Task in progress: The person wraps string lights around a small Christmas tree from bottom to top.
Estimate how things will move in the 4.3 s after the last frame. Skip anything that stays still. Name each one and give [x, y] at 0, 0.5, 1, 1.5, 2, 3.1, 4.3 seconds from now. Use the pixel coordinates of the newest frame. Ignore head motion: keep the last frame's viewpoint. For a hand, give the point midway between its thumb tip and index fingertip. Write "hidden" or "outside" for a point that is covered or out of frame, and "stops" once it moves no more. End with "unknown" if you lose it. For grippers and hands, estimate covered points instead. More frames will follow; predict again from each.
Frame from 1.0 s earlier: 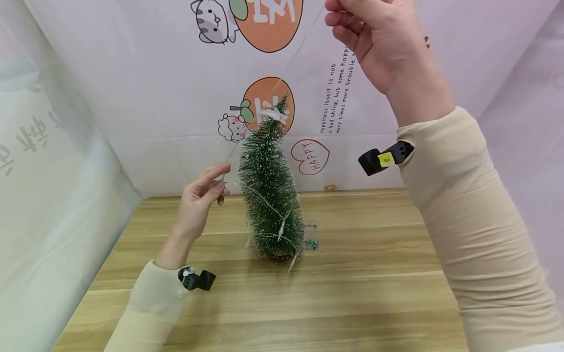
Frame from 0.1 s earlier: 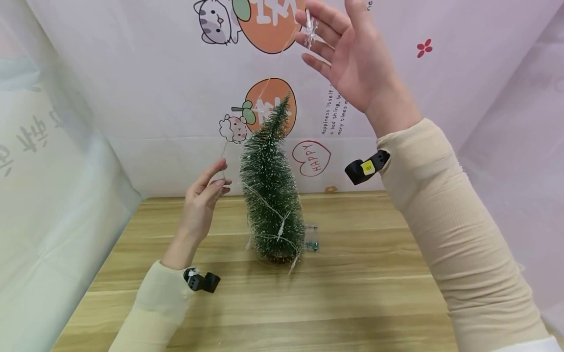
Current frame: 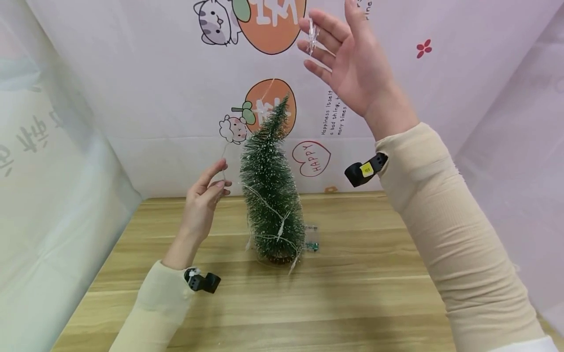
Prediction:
left hand: [229, 170] [232, 173] [237, 174] [240, 176] [240, 176] [255, 145] [268, 113]
right hand: [333, 8] [338, 53] [348, 90] [380, 90] [393, 84] [332, 106] [296, 81]

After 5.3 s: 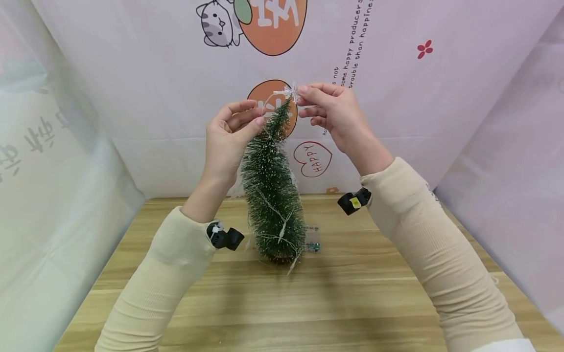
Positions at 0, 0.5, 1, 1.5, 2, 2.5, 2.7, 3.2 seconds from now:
left hand: [266, 112] [268, 113] [266, 117] [266, 118] [258, 120] [256, 125] [255, 126] unknown
right hand: [305, 90] [305, 93] [312, 112] [309, 133] [306, 145] stops

